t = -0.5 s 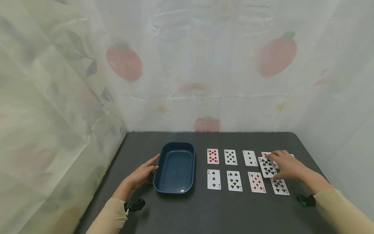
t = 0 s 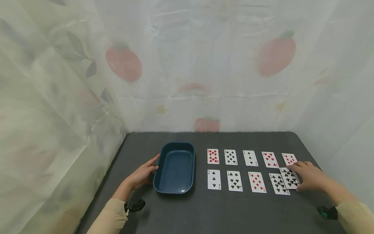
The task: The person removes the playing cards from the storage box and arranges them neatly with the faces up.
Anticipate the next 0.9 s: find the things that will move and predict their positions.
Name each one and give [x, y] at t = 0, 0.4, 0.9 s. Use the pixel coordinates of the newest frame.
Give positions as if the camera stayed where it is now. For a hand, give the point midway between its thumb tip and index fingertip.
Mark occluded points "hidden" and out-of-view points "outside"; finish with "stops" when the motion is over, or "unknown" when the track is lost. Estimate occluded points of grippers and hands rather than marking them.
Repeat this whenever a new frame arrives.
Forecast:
black-suited playing card: [290, 178] [299, 184] [301, 185]
right hand: [289, 180] [298, 185] [300, 187]

